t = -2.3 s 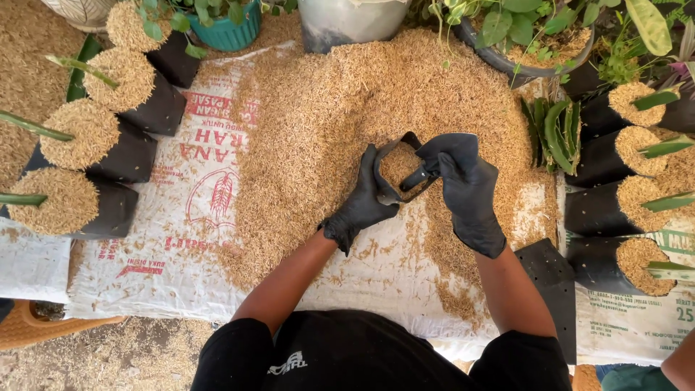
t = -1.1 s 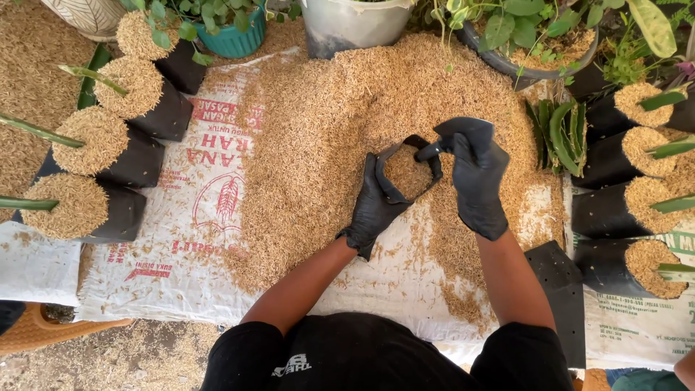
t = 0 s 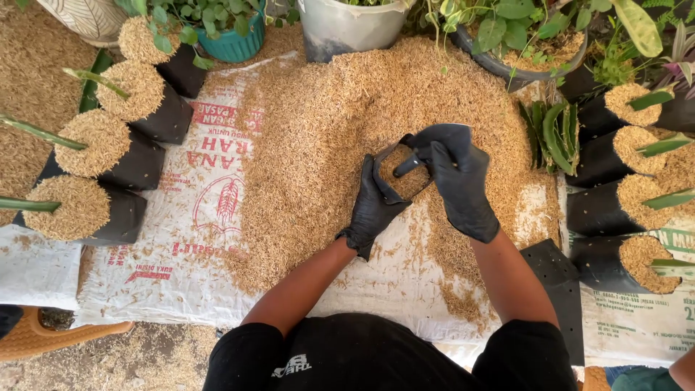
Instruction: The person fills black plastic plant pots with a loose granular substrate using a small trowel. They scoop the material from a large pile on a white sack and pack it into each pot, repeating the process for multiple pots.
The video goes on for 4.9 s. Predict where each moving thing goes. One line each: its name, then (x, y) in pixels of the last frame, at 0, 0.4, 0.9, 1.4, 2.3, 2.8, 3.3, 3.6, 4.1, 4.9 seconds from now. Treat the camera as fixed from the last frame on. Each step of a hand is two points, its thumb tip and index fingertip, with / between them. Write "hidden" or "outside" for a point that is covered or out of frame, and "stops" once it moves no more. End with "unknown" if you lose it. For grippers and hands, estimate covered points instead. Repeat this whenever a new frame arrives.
small black hand trowel: (425, 149) (458, 153) (461, 221) (418, 272) (474, 286) (497, 166) (530, 181) (517, 144) (479, 114) (477, 160)
left hand: (413, 193)/(366, 142) (419, 195)/(368, 142) (409, 194)/(369, 144) (402, 195)/(372, 153) (405, 187)/(390, 144) (409, 187)/(391, 145) (397, 191)/(390, 146) (404, 192)/(391, 147) (407, 190)/(384, 142) (410, 192)/(369, 140)
right hand: (416, 138)/(412, 127) (465, 141)/(462, 129) (466, 188)/(451, 198) (410, 306)/(433, 288) (498, 308)/(486, 296) (512, 193)/(520, 175) (553, 189)/(568, 189) (520, 147)/(538, 147) (485, 121)/(503, 126) (492, 174)/(505, 182)

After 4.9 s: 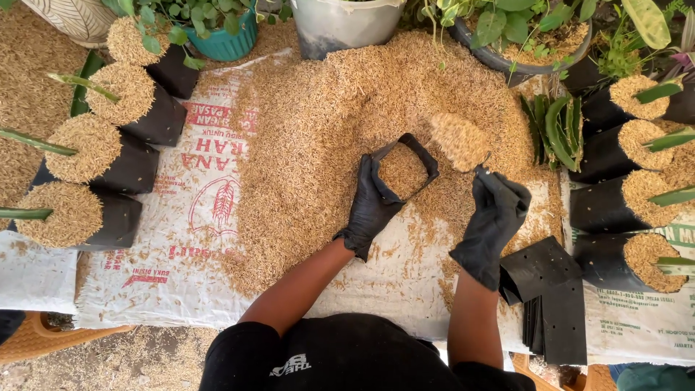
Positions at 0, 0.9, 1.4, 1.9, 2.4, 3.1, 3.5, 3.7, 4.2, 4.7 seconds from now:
small black hand trowel: (476, 163) (436, 191) (467, 194) (471, 185) (460, 188) (444, 132) (401, 153) (403, 144) (400, 124) (414, 113)
right hand: (491, 178)/(505, 186) (438, 220)/(443, 218) (469, 215)/(470, 220) (482, 208)/(484, 203) (457, 195)/(457, 189) (438, 132)/(445, 120) (396, 153)/(388, 143) (395, 138)/(388, 131) (403, 121)/(389, 112) (419, 110)/(413, 97)

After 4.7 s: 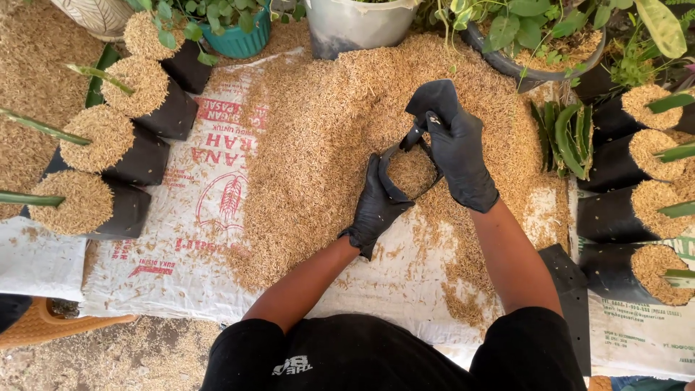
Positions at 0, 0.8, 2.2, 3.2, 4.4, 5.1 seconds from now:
small black hand trowel: (424, 114) (464, 136) (432, 167) (437, 128) (474, 141) (527, 126)
left hand: (413, 201)/(373, 152) (429, 197)/(382, 142) (422, 208)/(376, 150) (421, 199)/(376, 149) (426, 201)/(384, 144) (424, 200)/(390, 147)
right hand: (428, 111)/(423, 98) (466, 127)/(461, 119) (431, 163)/(429, 160) (442, 124)/(437, 115) (476, 131)/(475, 118) (525, 121)/(536, 110)

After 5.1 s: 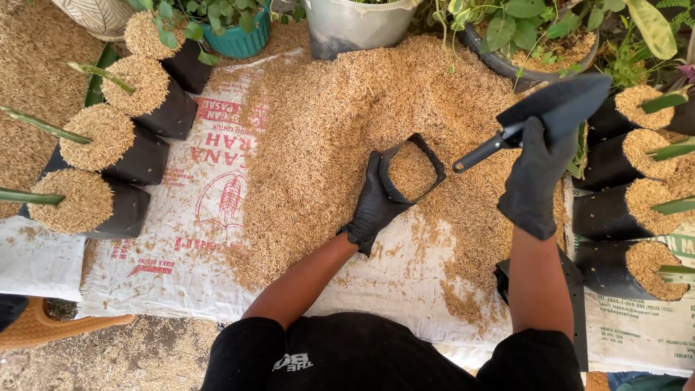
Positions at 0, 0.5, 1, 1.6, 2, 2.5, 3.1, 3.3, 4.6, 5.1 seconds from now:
small black hand trowel: (523, 124) (456, 157) (464, 156) stops
left hand: (423, 197)/(389, 145) (424, 196)/(380, 142) (420, 195)/(375, 141) (422, 194)/(375, 140) (420, 193)/(377, 139) (417, 192)/(374, 142) (422, 191)/(392, 149) stops
right hand: (521, 119)/(533, 109) (467, 136)/(463, 131) (420, 164)/(426, 176) (411, 167)/(426, 184) (405, 167)/(422, 180) (410, 169)/(414, 170) (411, 163)/(415, 174) (411, 166)/(415, 177) (547, 158)/(558, 156) (569, 159)/(576, 168)

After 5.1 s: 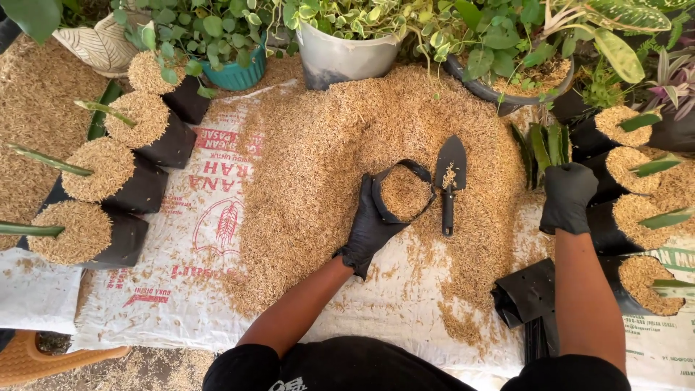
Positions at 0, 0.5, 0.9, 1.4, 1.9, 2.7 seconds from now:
small black hand trowel: (450, 182) (450, 182) (450, 182) (450, 182) (452, 181) (491, 219)
long green leaf cutting: (557, 148) (549, 164) (452, 152) (424, 150) (422, 156) (424, 158)
left hand: (415, 217)/(384, 169) (414, 173)/(391, 134) (468, 137)/(466, 101) (428, 149)/(431, 128) (427, 167)/(428, 144) (430, 161)/(439, 141)
right hand: (558, 175)/(564, 184) (526, 202)/(523, 202) (433, 196)/(436, 194) (421, 186)/(422, 177) (447, 192)/(459, 201) (525, 220)/(525, 224)

